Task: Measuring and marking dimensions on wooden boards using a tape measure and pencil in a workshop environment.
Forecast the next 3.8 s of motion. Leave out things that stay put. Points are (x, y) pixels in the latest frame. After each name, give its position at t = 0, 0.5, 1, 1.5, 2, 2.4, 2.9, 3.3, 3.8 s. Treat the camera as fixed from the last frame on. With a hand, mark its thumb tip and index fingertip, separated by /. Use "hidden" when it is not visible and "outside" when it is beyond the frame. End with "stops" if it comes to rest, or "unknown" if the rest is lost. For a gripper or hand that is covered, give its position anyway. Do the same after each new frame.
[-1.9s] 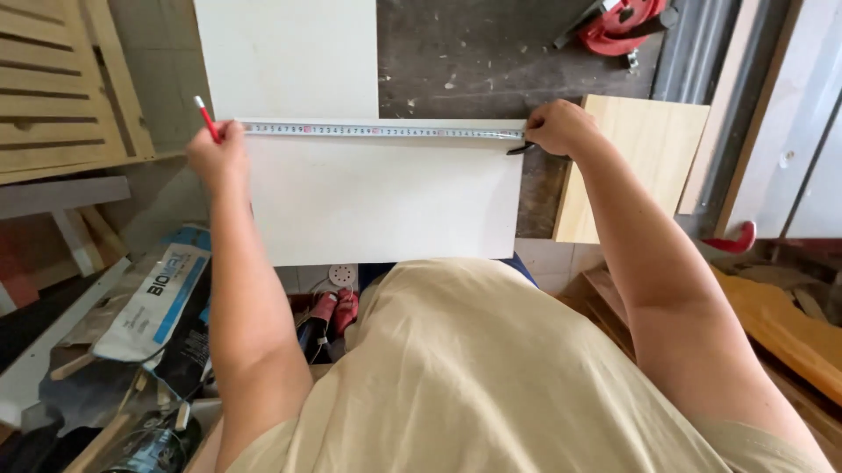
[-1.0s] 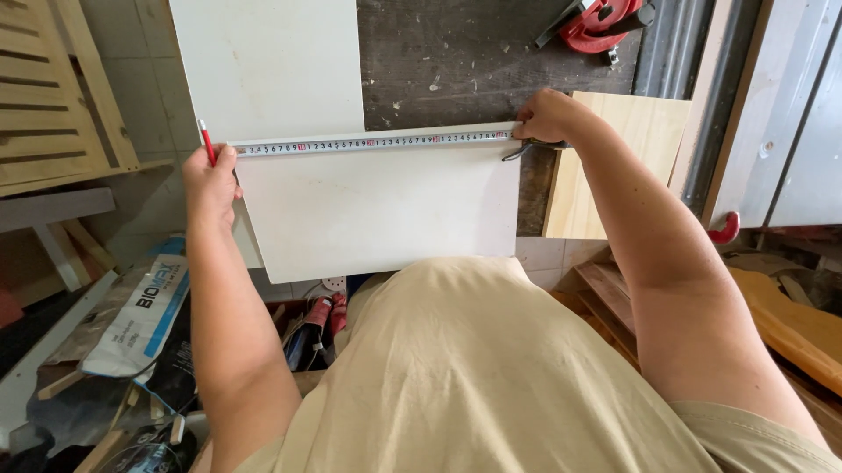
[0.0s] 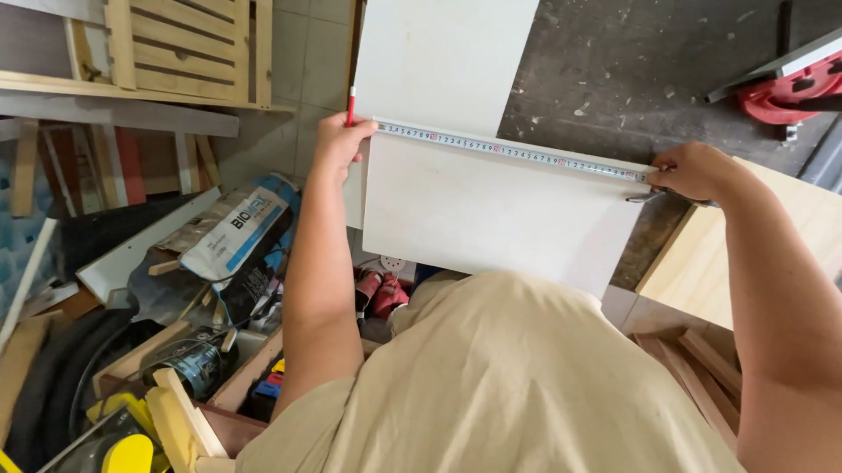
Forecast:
yellow and black tape measure: (520, 154) (514, 158) (498, 155) (506, 157) (507, 155) (507, 155) (505, 155) (506, 155) (514, 147)
red pencil: (351, 109) (393, 116) (596, 162) (603, 160) (603, 160) (603, 158) (603, 158) (606, 159) (354, 129)
left hand: (374, 127)/(369, 128) (408, 100)/(432, 113) (615, 177)/(616, 172) (622, 170)/(621, 168) (622, 170)/(623, 168) (622, 166)/(624, 167) (623, 167)/(625, 167) (624, 168)/(625, 169) (366, 118)/(358, 108)
right hand: (649, 176)/(654, 178) (637, 180)/(640, 175) (638, 179)/(633, 171) (644, 178)/(635, 171) (645, 176)/(639, 173) (643, 179)/(638, 173) (641, 177)/(637, 174) (641, 179)/(637, 177) (641, 175)/(642, 168)

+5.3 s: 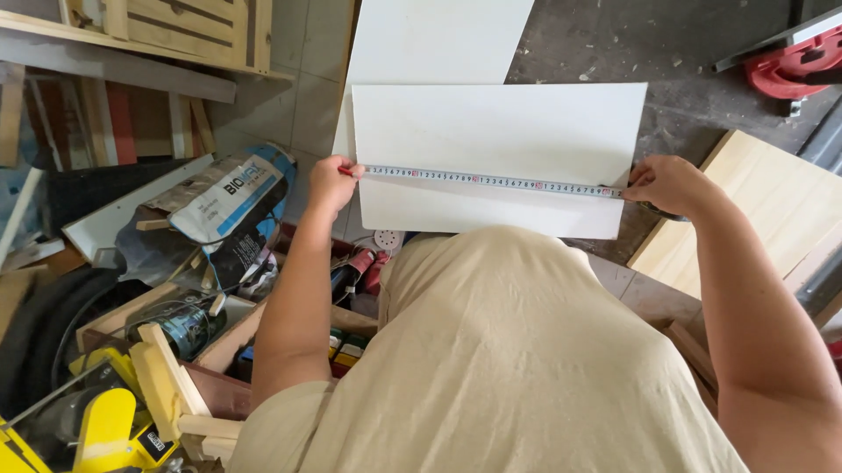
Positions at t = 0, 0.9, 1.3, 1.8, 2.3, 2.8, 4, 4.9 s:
white rectangular board: (493, 158) (405, 116) (403, 120) (396, 131) (399, 150) (398, 152) (401, 143) (417, 142)
yellow and black tape measure: (497, 181) (413, 139) (410, 146) (407, 154) (413, 182) (419, 192) (420, 199) (423, 199)
red pencil: (347, 169) (276, 117) (273, 124) (267, 137) (273, 179) (284, 213) stops
left hand: (356, 168)/(358, 172) (291, 108)/(285, 108) (281, 110)/(278, 110) (280, 130)/(281, 128) (286, 179)/(285, 173) (300, 208)/(299, 202) (305, 205)/(292, 197) (302, 199)/(294, 192)
right hand: (624, 195)/(630, 189) (536, 176)/(546, 175) (532, 175)/(540, 175) (535, 176)/(541, 181) (533, 183)/(543, 181) (542, 166)/(544, 150) (542, 191)/(544, 190) (547, 196)/(550, 196)

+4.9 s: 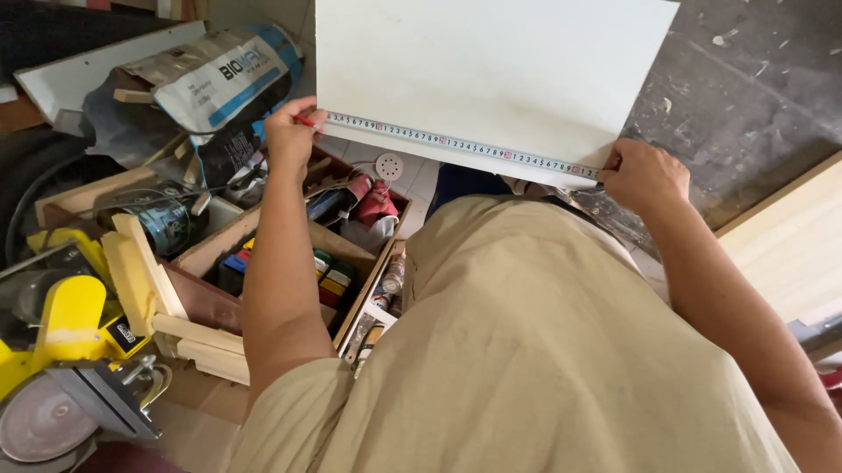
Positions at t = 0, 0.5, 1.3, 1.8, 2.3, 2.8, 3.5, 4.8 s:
white rectangular board: (480, 76) (463, 65) (452, 66) stops
yellow and black tape measure: (467, 146) (458, 145) (460, 144) (459, 143) (460, 144) (460, 144) (458, 144) (495, 198)
red pencil: (305, 121) (270, 107) (540, 158) (545, 160) (545, 159) (546, 159) (545, 157) hidden
left hand: (325, 112)/(316, 100) (270, 97)/(279, 78) (559, 163)/(562, 158) (560, 164)/(565, 161) (562, 164)/(566, 161) (563, 163)/(566, 160) (563, 161)/(566, 158) (310, 56)/(298, 50)
right hand: (609, 176)/(609, 176) (605, 169)/(603, 172) (599, 172)/(596, 174) (602, 169)/(597, 171) (602, 168)/(597, 172) (599, 172)/(597, 173) (598, 173)/(598, 174) (574, 216)/(585, 228)

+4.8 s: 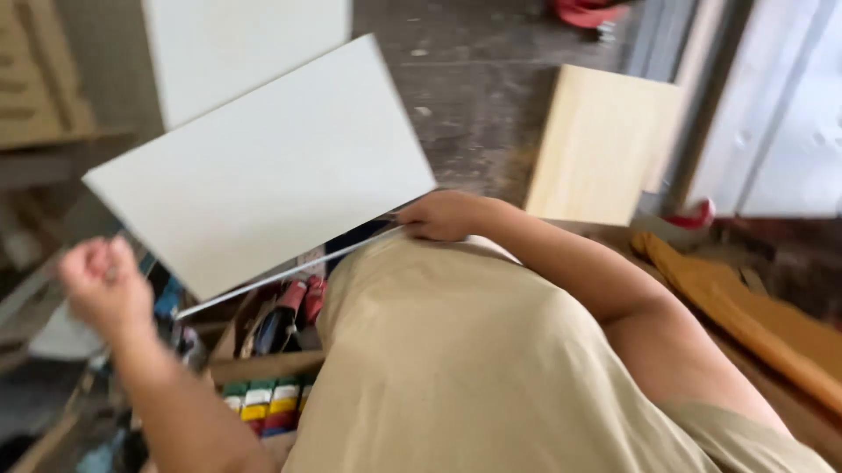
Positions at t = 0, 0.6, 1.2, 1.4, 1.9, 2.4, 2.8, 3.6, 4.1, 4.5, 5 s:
white rectangular board: (270, 168) (262, 164) (240, 114) (245, 113) (229, 93) (213, 97) (190, 96) stops
yellow and black tape measure: (322, 259) (482, 111) (483, 120) stops
red pencil: hidden (142, 254) (99, 147) (254, 160) (261, 149) (338, 176) (348, 181) (350, 183) (358, 186) stops
long thin wooden strip: (684, 92) (684, 92) (679, 73) (687, 71) (640, 58) (366, 97) (351, 88) (345, 89) (349, 93) (351, 90) (355, 67)
left hand: (113, 240)/(98, 242) (157, 236)/(141, 247) (140, 138)/(98, 120) (296, 201)/(269, 137) (324, 183)/(296, 151) (375, 207)/(359, 172) (376, 215)/(367, 174) (346, 210)/(369, 170) (366, 224)/(370, 184) (365, 223)/(367, 186) (370, 229)/(378, 178)
right hand: (408, 228)/(424, 231) (452, 117)/(459, 105) (668, 82)/(686, 86) (686, 76)/(713, 70) (623, 91)/(628, 92) (390, 128)/(400, 98) (377, 156)/(367, 98) (378, 159)/(373, 90) (381, 165)/(373, 94) (379, 166)/(373, 95) (382, 172)/(370, 93)

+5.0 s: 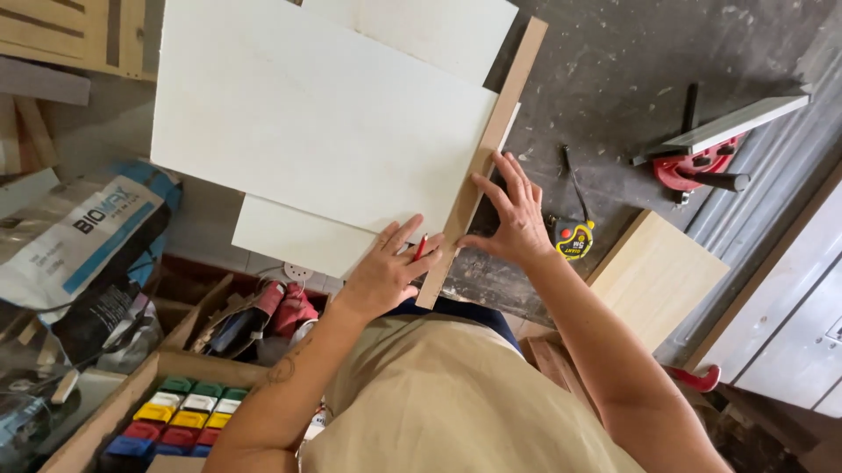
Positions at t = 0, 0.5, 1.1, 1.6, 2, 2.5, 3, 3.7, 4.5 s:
red pencil: (420, 250) (421, 249) (420, 249) (421, 250) (421, 249) (422, 246) (421, 246) (409, 229) (421, 251)
left hand: (410, 291)/(444, 252) (410, 292)/(445, 252) (410, 290)/(446, 249) (410, 291)/(447, 250) (411, 292)/(446, 251) (413, 289)/(446, 251) (412, 288)/(446, 250) (418, 254)/(438, 221) (433, 242)/(434, 241)

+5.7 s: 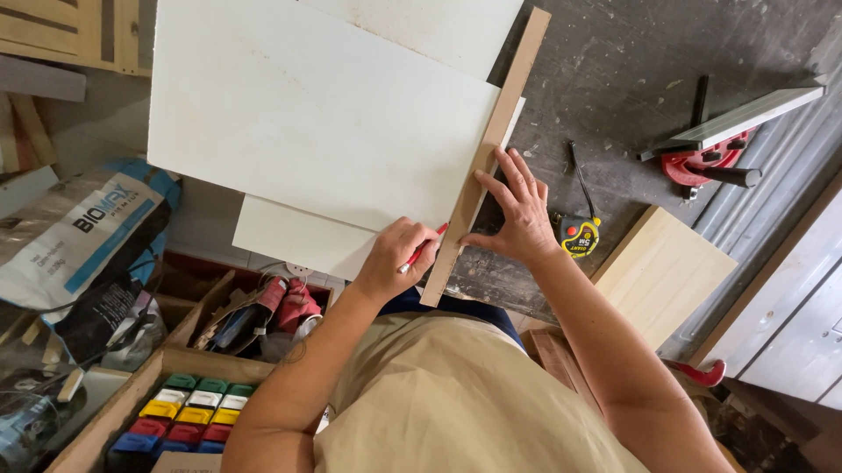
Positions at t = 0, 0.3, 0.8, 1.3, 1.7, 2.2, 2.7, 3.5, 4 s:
white rectangular board: (326, 124) (326, 124) (326, 124) (326, 124) (326, 124) (326, 124) (326, 124) (318, 119) (389, 3)
red pencil: (424, 247) (423, 246) (423, 247) (428, 222) (479, 120) (465, 150) (402, 278) (110, 117) hidden
long thin wooden strip: (487, 155) (485, 156) (485, 164) (487, 154) (490, 154) (487, 154) (483, 165) (505, 157) (580, 154)
left hand: (436, 242)/(436, 242) (435, 241)/(435, 241) (436, 240)/(436, 240) (440, 217)/(442, 219) (486, 121)/(492, 110) (472, 149)/(476, 149) (406, 273)/(411, 272) (119, 124)/(129, 154) outside
right hand: (456, 246)/(475, 173) (455, 246)/(476, 174) (456, 246)/(475, 173) (457, 246)/(477, 172) (459, 245)/(477, 172) (458, 244)/(476, 171) (457, 243)/(476, 172) (475, 227)/(497, 230) (537, 219)/(561, 227)

